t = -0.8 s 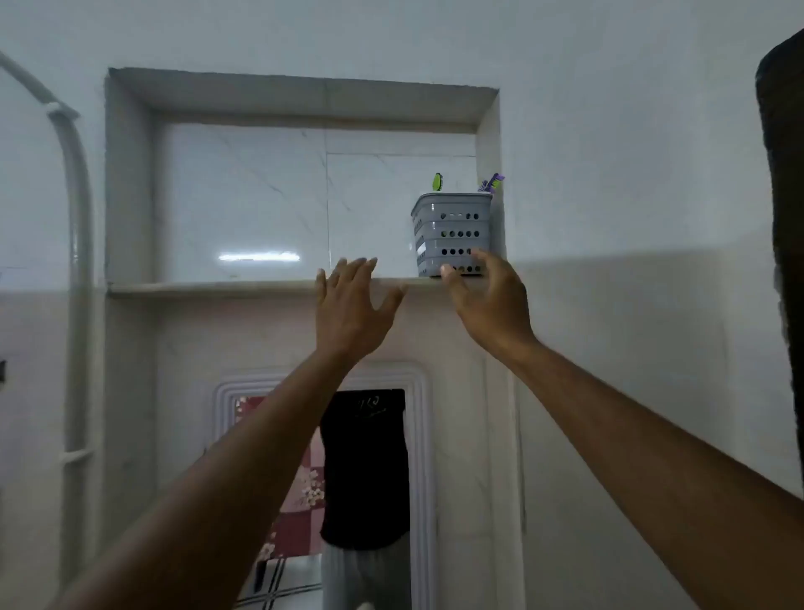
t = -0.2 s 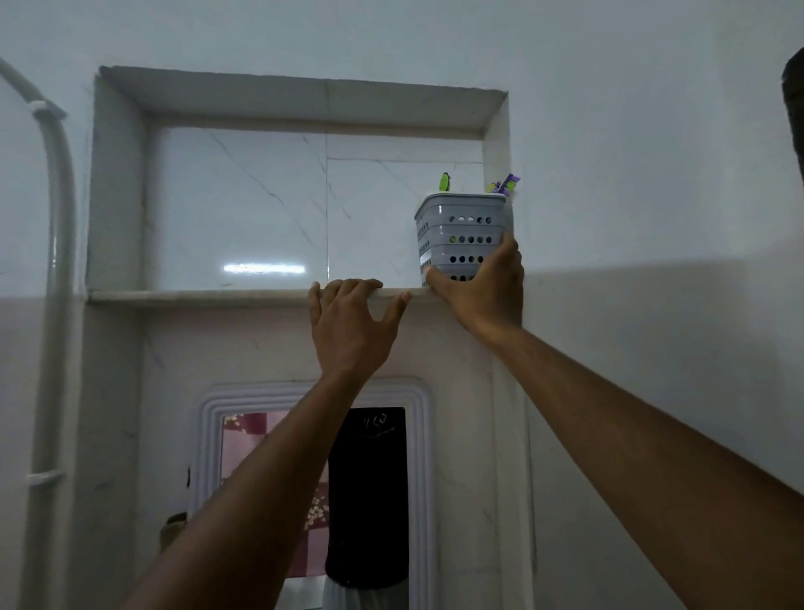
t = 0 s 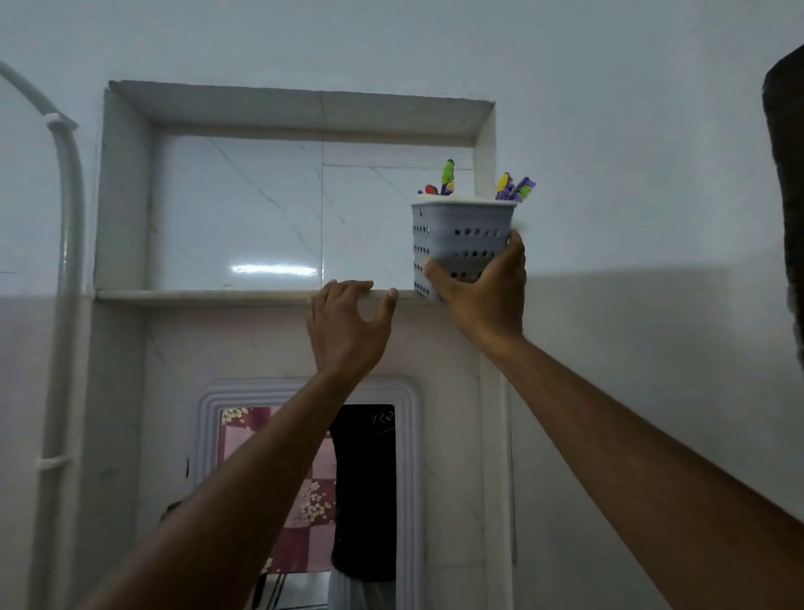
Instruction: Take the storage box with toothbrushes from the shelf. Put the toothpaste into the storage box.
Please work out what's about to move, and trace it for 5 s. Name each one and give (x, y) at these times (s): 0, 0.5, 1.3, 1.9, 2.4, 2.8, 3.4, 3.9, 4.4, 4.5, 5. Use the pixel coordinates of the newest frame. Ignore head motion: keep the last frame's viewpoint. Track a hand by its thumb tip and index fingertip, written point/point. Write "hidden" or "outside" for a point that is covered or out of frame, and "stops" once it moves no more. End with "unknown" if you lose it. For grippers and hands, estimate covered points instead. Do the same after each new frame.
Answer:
gray perforated toothbrush storage box: (462, 244) (492, 444) outside outside outside outside outside outside outside outside outside
left hand: (393, 288)/(370, 281) (408, 448)/(391, 420) outside outside outside outside outside outside outside outside outside
right hand: (421, 261)/(503, 230) (452, 470)/(524, 410) outside outside outside outside outside outside outside outside outside

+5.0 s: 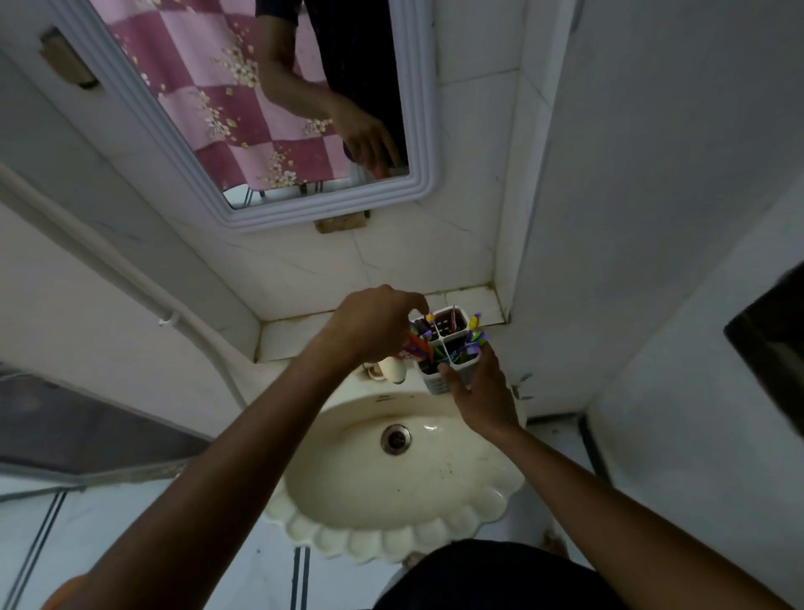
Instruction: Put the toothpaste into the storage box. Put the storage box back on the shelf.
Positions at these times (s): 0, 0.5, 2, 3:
gray perforated toothbrush storage box: (447, 348) (450, 351) outside hidden
red toothpaste tube with white cap: (454, 321) (455, 320) outside hidden
orange-red toothpaste tube with red cap: (416, 345) (434, 360) outside hidden
left hand: (413, 332)/(424, 301) (428, 333)/(439, 310) outside unknown
right hand: (440, 360)/(475, 336) (451, 359)/(476, 335) outside unknown

